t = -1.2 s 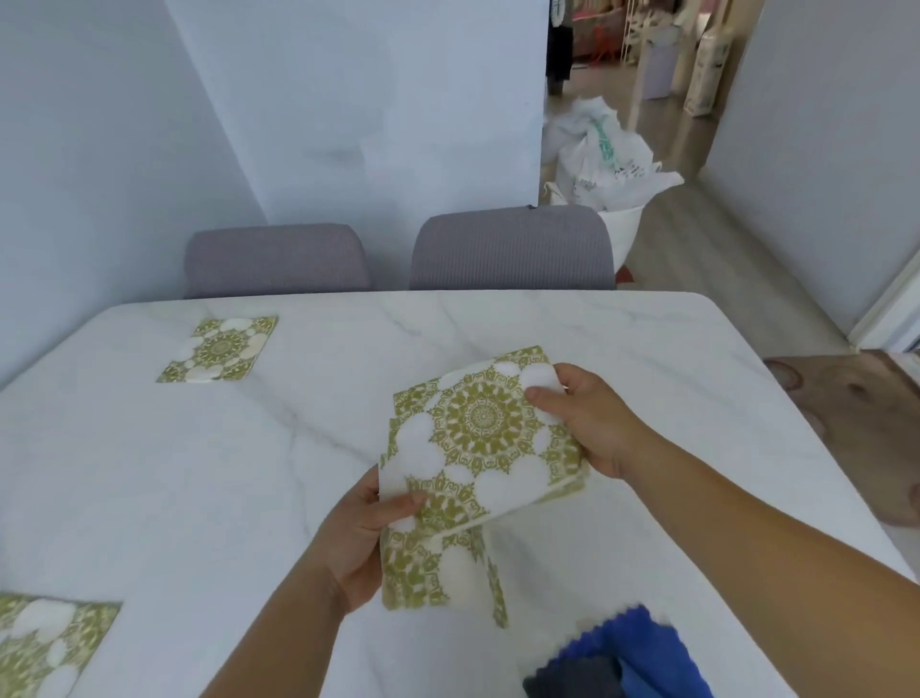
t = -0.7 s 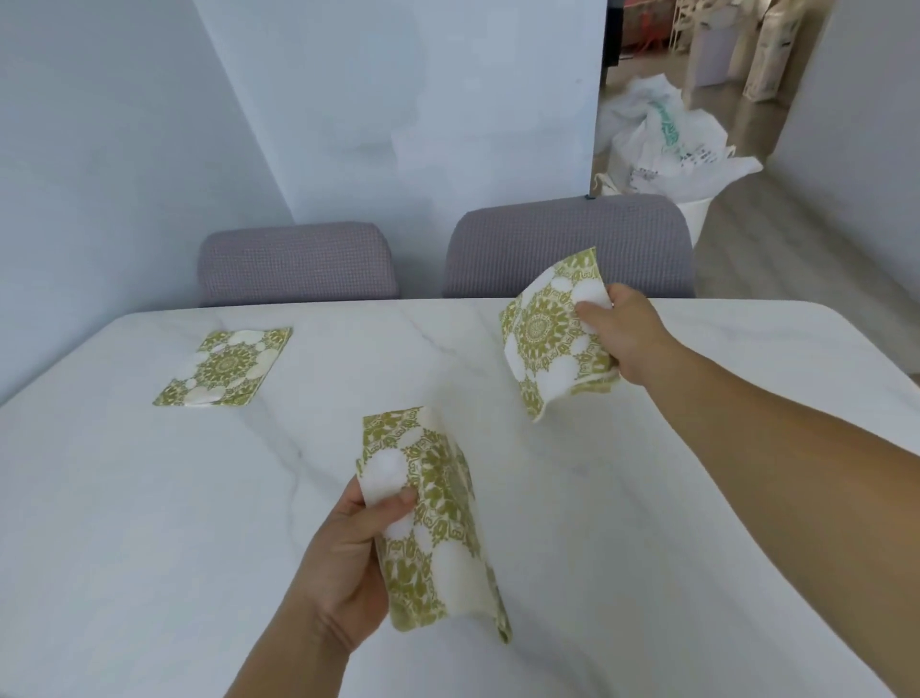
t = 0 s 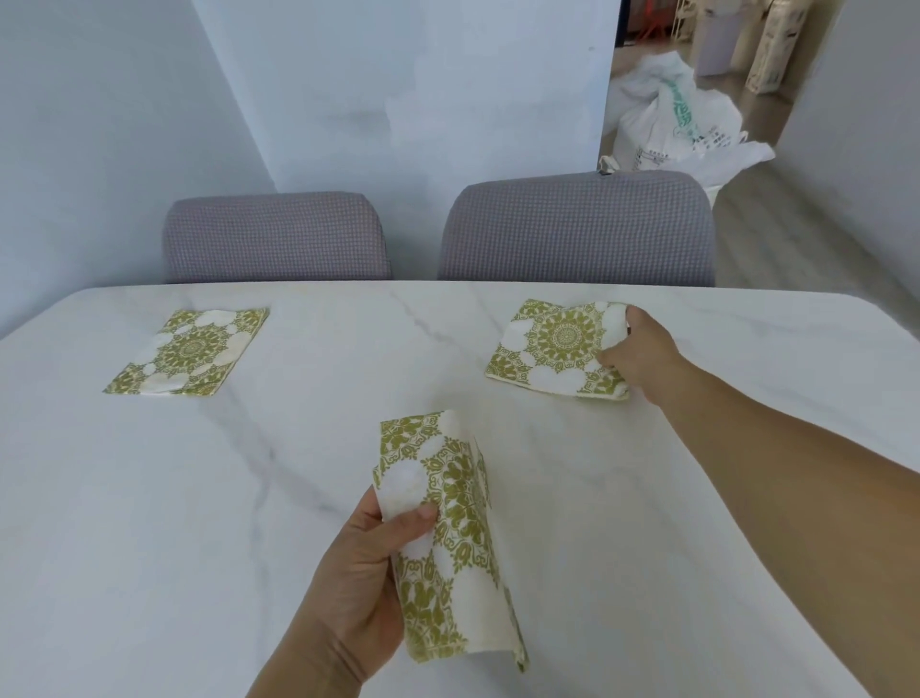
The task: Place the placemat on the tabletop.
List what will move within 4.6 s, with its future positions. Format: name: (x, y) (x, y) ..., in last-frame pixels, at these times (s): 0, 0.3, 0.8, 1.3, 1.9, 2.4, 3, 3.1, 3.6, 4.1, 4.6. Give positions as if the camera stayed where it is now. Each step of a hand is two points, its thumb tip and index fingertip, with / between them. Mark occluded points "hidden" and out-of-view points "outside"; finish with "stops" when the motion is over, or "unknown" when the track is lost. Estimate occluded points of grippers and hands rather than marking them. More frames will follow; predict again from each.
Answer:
green and white patterned placemat: (451, 530) (455, 537) (464, 539) (471, 534) (533, 617) outside hidden hidden outside outside outside
left hand: (445, 525)/(451, 470) (448, 535)/(454, 480) (468, 541)/(475, 484) (479, 537)/(484, 481) (465, 629)/(481, 516) outside unknown
right hand: (600, 354)/(611, 320) (608, 353)/(638, 315) (617, 347)/(606, 335) (619, 355)/(611, 354) (634, 603)/(555, 569) outside unknown

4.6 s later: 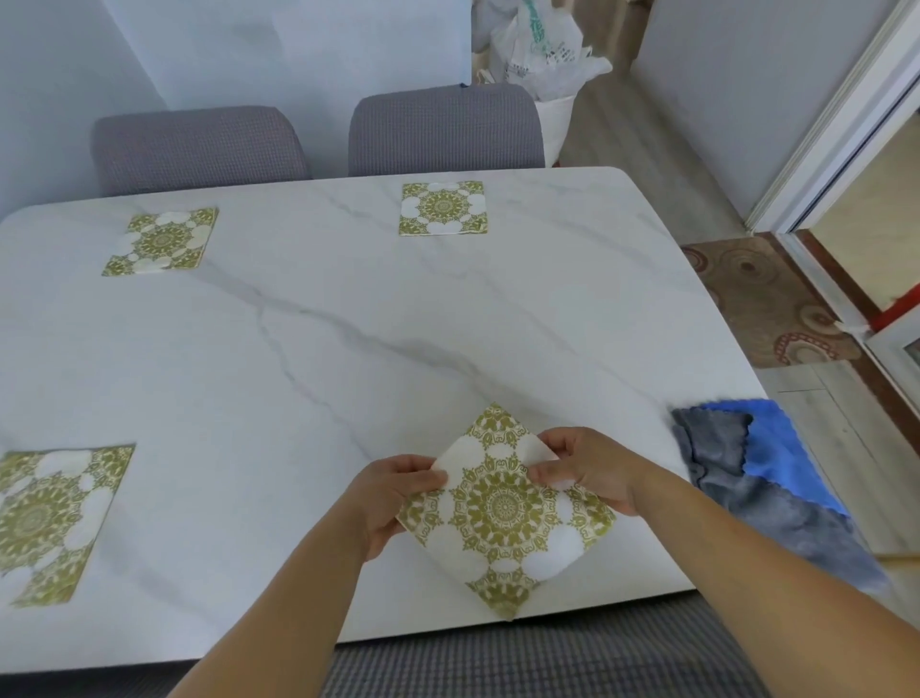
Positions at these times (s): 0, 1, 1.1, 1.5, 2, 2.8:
green and white patterned placemat: (503, 507) (482, 486) (481, 483) (484, 490) (479, 482) (473, 483)
left hand: (447, 481)/(445, 473) (419, 500)/(418, 498) (419, 499)/(417, 498) (420, 516)/(418, 499) (416, 506)/(413, 486) (406, 502)/(402, 480)
right hand: (523, 478)/(515, 459) (530, 479)/(541, 431) (531, 470)/(543, 426) (521, 491)/(540, 420) (516, 481)/(533, 411) (509, 483)/(523, 417)

